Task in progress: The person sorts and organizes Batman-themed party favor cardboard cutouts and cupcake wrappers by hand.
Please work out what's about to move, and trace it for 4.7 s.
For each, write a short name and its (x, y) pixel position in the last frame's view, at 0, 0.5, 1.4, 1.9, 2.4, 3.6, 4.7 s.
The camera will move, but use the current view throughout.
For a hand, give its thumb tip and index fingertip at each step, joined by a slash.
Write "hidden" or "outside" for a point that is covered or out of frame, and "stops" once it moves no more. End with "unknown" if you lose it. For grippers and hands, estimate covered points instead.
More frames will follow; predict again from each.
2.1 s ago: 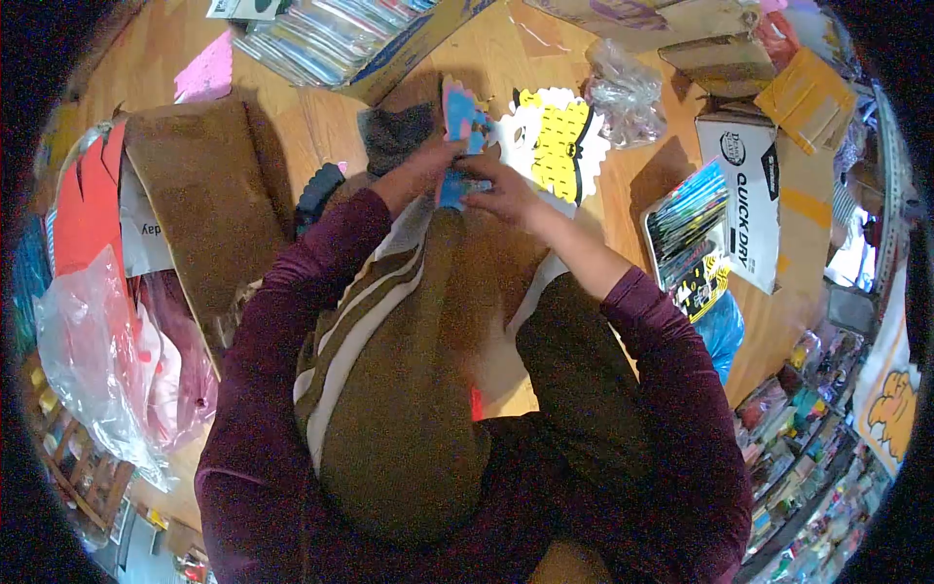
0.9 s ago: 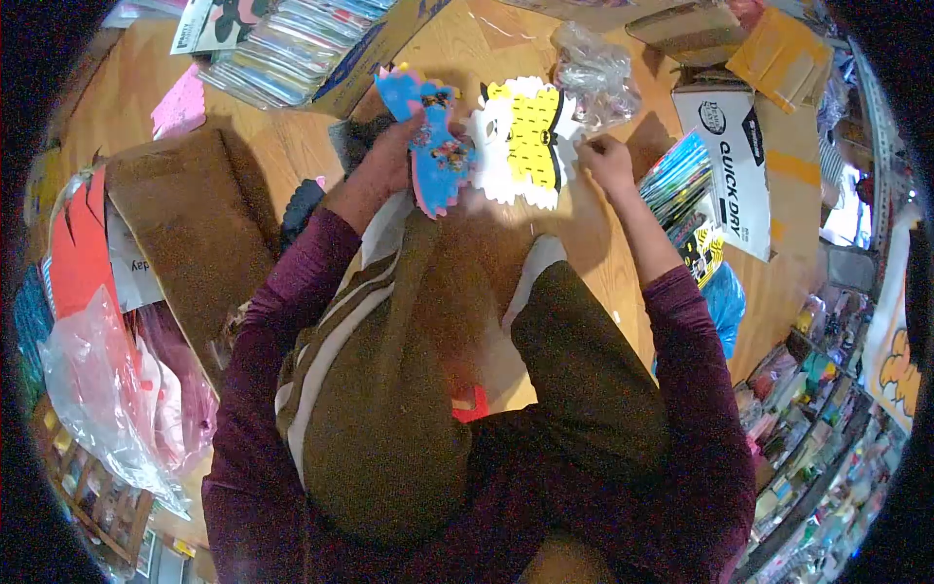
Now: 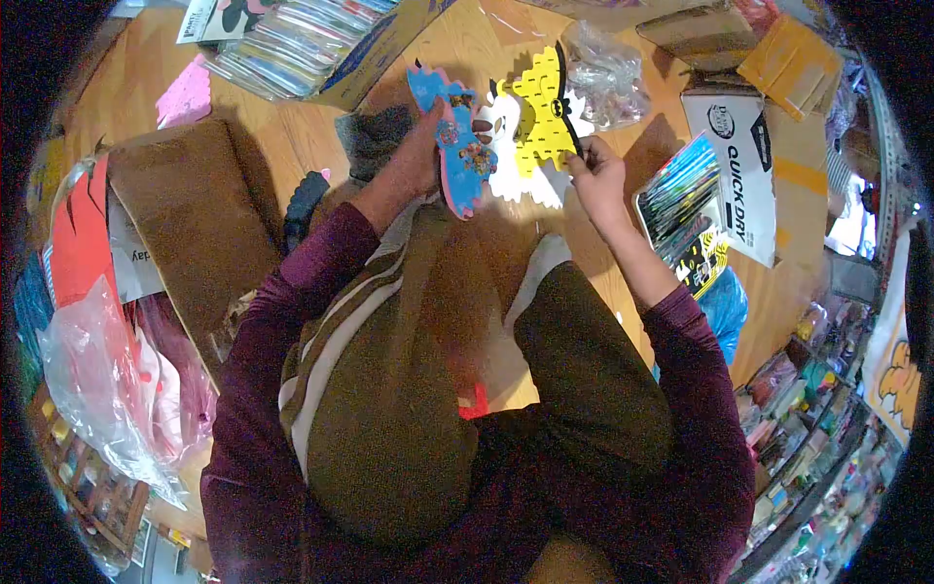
stack of colorful cupcake wrappers: (457, 140) (459, 151) (480, 169) (415, 143) (441, 152) (453, 147) (476, 182)
yellow Batman cupcake wrapper: (543, 111) (467, 131) (505, 189) (424, 142) (449, 153) (462, 114) (466, 224)
blue Paw Patrol cupcake wrapper: hidden hidden hidden (499, 144) (489, 150) (491, 138) (552, 217)
left hand: (439, 99)/(475, 108) (432, 92)/(483, 103) (496, 115)/(526, 138) (430, 124)/(448, 135) (451, 140)/(462, 147) (451, 105)/(490, 119) (497, 142)/(525, 148)
right hand: (568, 156)/(570, 153) (485, 207)/(479, 174) (540, 146)/(532, 133) (577, 100)/(584, 96) (500, 154)/(505, 150) (535, 140)/(532, 132) (554, 200)/(543, 195)

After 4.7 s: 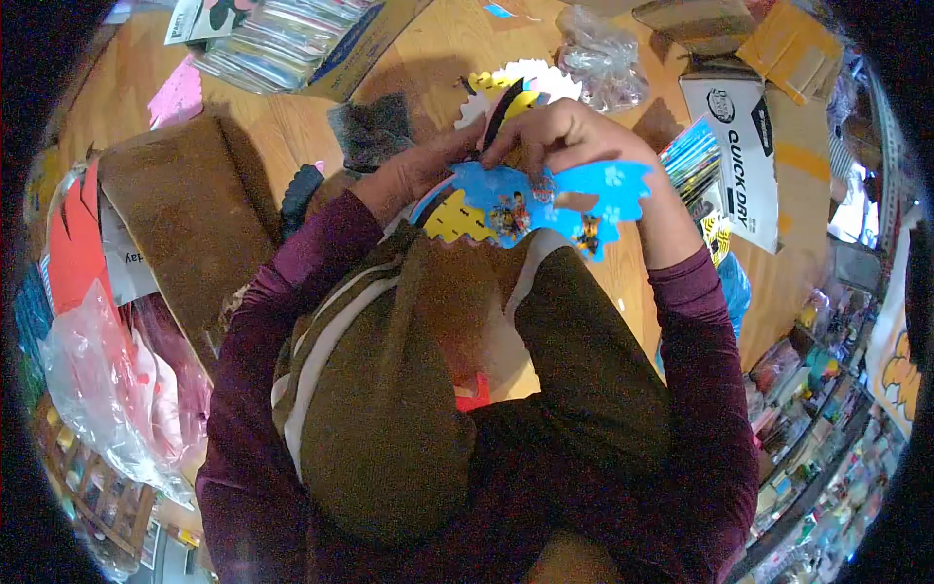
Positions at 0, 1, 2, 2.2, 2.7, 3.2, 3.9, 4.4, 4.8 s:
stack of colorful cupcake wrappers: (470, 168) (479, 149) (418, 116) (424, 114) (438, 117) (413, 117) (426, 154) (435, 156) (451, 146)
blue Paw Patrol cupcake wrapper: (547, 201) (485, 141) (422, 115) (428, 114) hidden hidden hidden hidden hidden
yellow Batman cupcake wrapper: (504, 91) hidden (548, 93) (537, 92) (445, 114) (420, 118) (435, 154) (445, 155) (460, 146)
left hand: (491, 126)/(520, 132) (481, 107)/(523, 131) (394, 70)/(447, 95) (394, 65)/(456, 91) (430, 80)/(462, 86) (407, 83)/(436, 93) (427, 127)/(443, 139) (440, 131)/(453, 147) (450, 121)/(464, 139)
right hand: (550, 184)/(539, 180) (513, 113)/(514, 94) (587, 104)/(587, 102) (576, 106)/(578, 108) (487, 130)/(492, 140) (489, 176)/(500, 141) (544, 142)/(574, 131) (514, 149)/(536, 145) (517, 143)/(548, 138)

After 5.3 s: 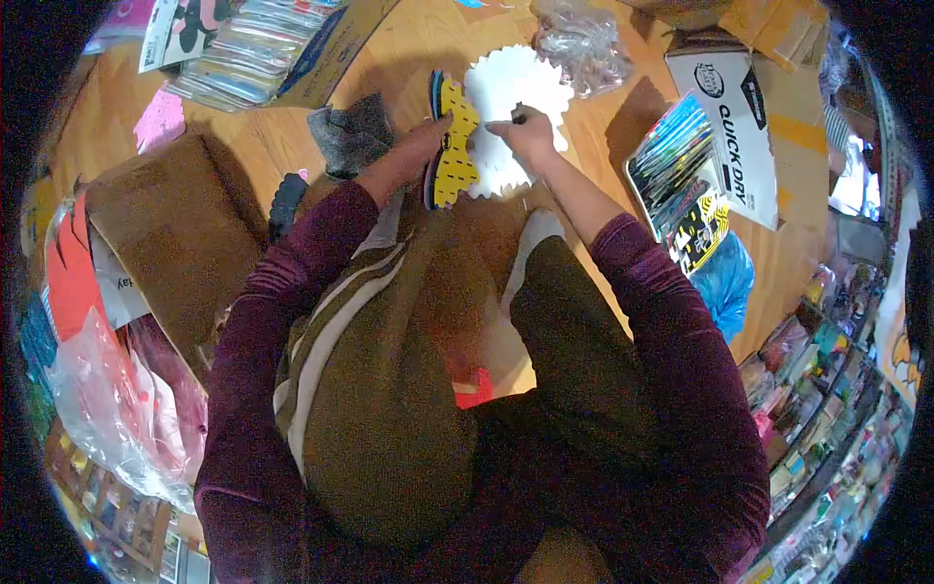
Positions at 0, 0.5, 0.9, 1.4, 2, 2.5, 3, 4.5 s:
stack of colorful cupcake wrappers: (448, 139) (418, 138) (433, 136) (424, 132) (420, 126) (432, 155) (450, 168) (442, 144)
yellow Batman cupcake wrapper: (455, 139) (426, 137) (440, 135) (431, 132) (421, 41) (397, 78) (420, 74) (450, 125)
light blue Peppa Pig cupcake wrapper: hidden (487, 96) (501, 98) (502, 121) (434, 128) (438, 151) (456, 167) (419, 183)
left hand: (451, 117)/(468, 134) (415, 110)/(442, 117) (425, 108)/(450, 119) (414, 99)/(442, 109) (416, 91)/(458, 96) (423, 104)/(465, 109) (443, 113)/(501, 138) (428, 114)/(468, 124)
right hand: (487, 128)/(506, 128) (501, 142)/(513, 114) (501, 137)/(511, 122) (501, 141)/(517, 127) (423, 180)/(442, 138) (433, 110)/(443, 42) (451, 67)/(446, 34) (479, 111)/(494, 104)

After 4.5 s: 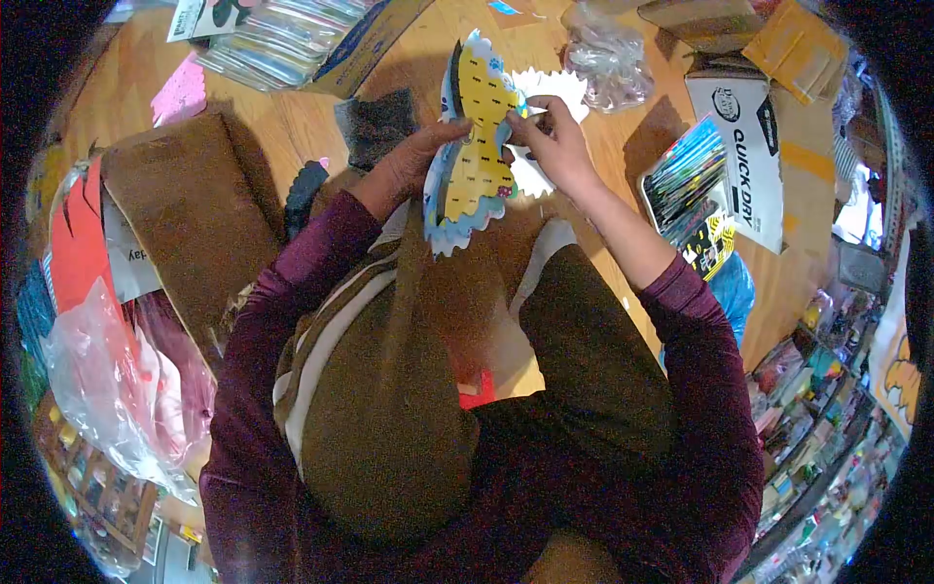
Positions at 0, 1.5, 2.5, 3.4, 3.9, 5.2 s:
stack of colorful cupcake wrappers: (474, 146) (399, 142) (669, 202) (812, 469) (832, 434) (810, 449)
yellow Batman cupcake wrapper: (483, 128) (402, 132) (680, 206) hidden hidden hidden
light blue Peppa Pig cupcake wrapper: (450, 182) (404, 216) hidden hidden hidden hidden
blue Paw Patrol cupcake wrapper: hidden (458, 147) (857, 383) (801, 535) (816, 513) (800, 533)
left hand: (466, 116)/(501, 129) (399, 122)/(411, 113) (776, 181)/(722, 135) unknown
right hand: (512, 118)/(525, 112) (454, 166)/(476, 154) (730, 271)/(746, 240) (824, 416)/(834, 357) (825, 376)/(838, 339) (786, 386)/(805, 352)

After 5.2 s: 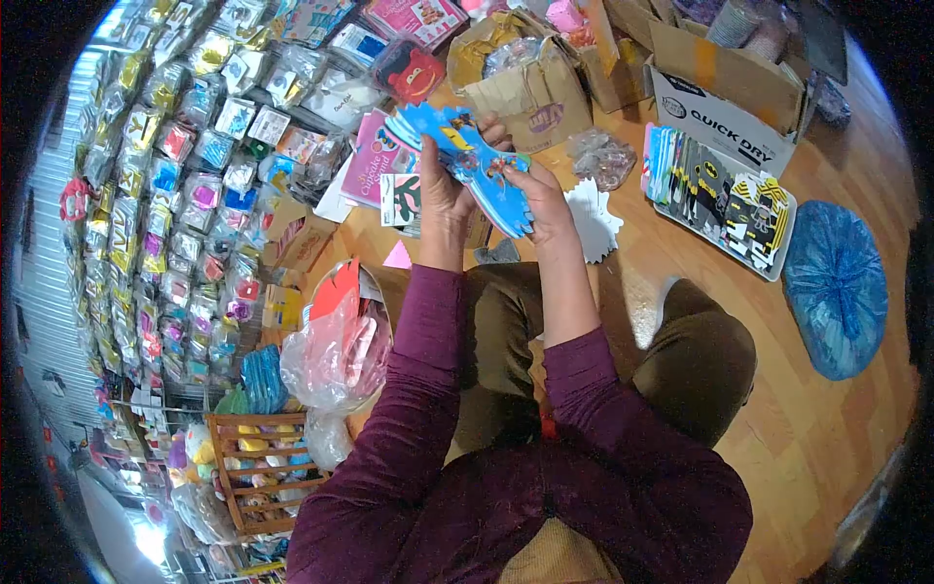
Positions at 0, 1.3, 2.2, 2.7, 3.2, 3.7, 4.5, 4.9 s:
stack of colorful cupcake wrappers: (467, 164) (511, 139) (488, 143) (469, 164) (537, 233) (543, 231) (555, 230) (543, 223)
left hand: (420, 132)/(474, 111) (515, 111)/(513, 104) (475, 111)/(490, 122) (468, 144)/(480, 151) (541, 223)/(544, 227) (552, 226)/(553, 228) (563, 224)/(564, 224) (545, 215)/(552, 215)
right hand: (508, 167)/(496, 157) (546, 153)/(533, 145) (615, 142)/(593, 112) (608, 181)/(605, 185) (606, 219)/(617, 216) (596, 219)/(614, 211) (567, 221)/(573, 208) (616, 221)/(620, 209)

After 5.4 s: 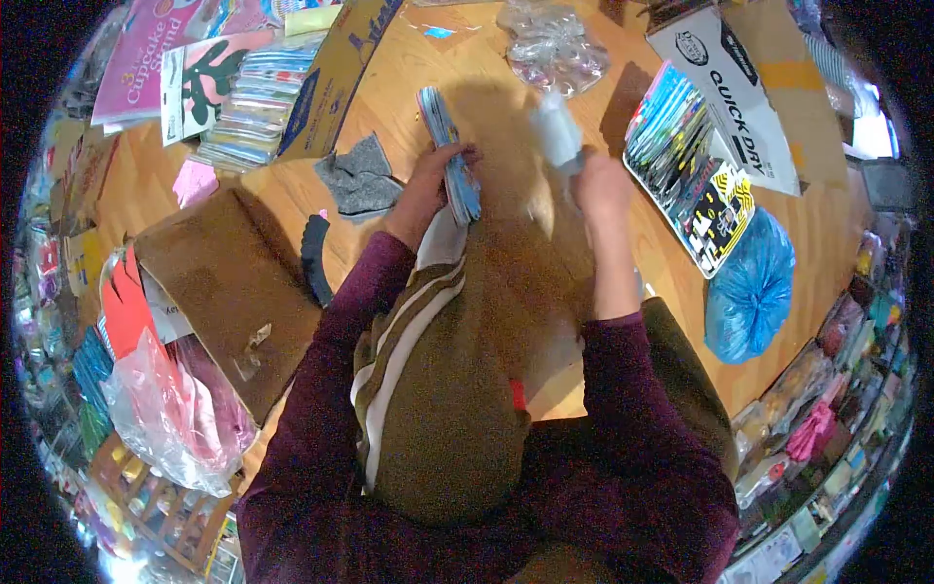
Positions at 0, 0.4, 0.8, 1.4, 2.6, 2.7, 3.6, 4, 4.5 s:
stack of colorful cupcake wrappers: (450, 153) (470, 163) (476, 163) (484, 164) (420, 163) (419, 162) (401, 161) stops
pile of white-backed Batman cutouts: (558, 143) (559, 147) (573, 156) (525, 158) (449, 151) (448, 150) (426, 130) (443, 130) (457, 134)
left hand: (461, 146)/(464, 143) (482, 157)/(476, 151) (490, 159)/(486, 155) (501, 157)/(493, 146) (407, 125)/(442, 121) (407, 125)/(441, 121) (375, 127)/(412, 117) stops
right hand: (580, 180)/(584, 162) (568, 174)/(580, 165) (576, 176)/(588, 163) (519, 169)/(532, 154) (466, 143)/(495, 114) (472, 140)/(499, 114) (431, 157)/(466, 112) (459, 150)/(491, 118) (476, 145)/(491, 123)

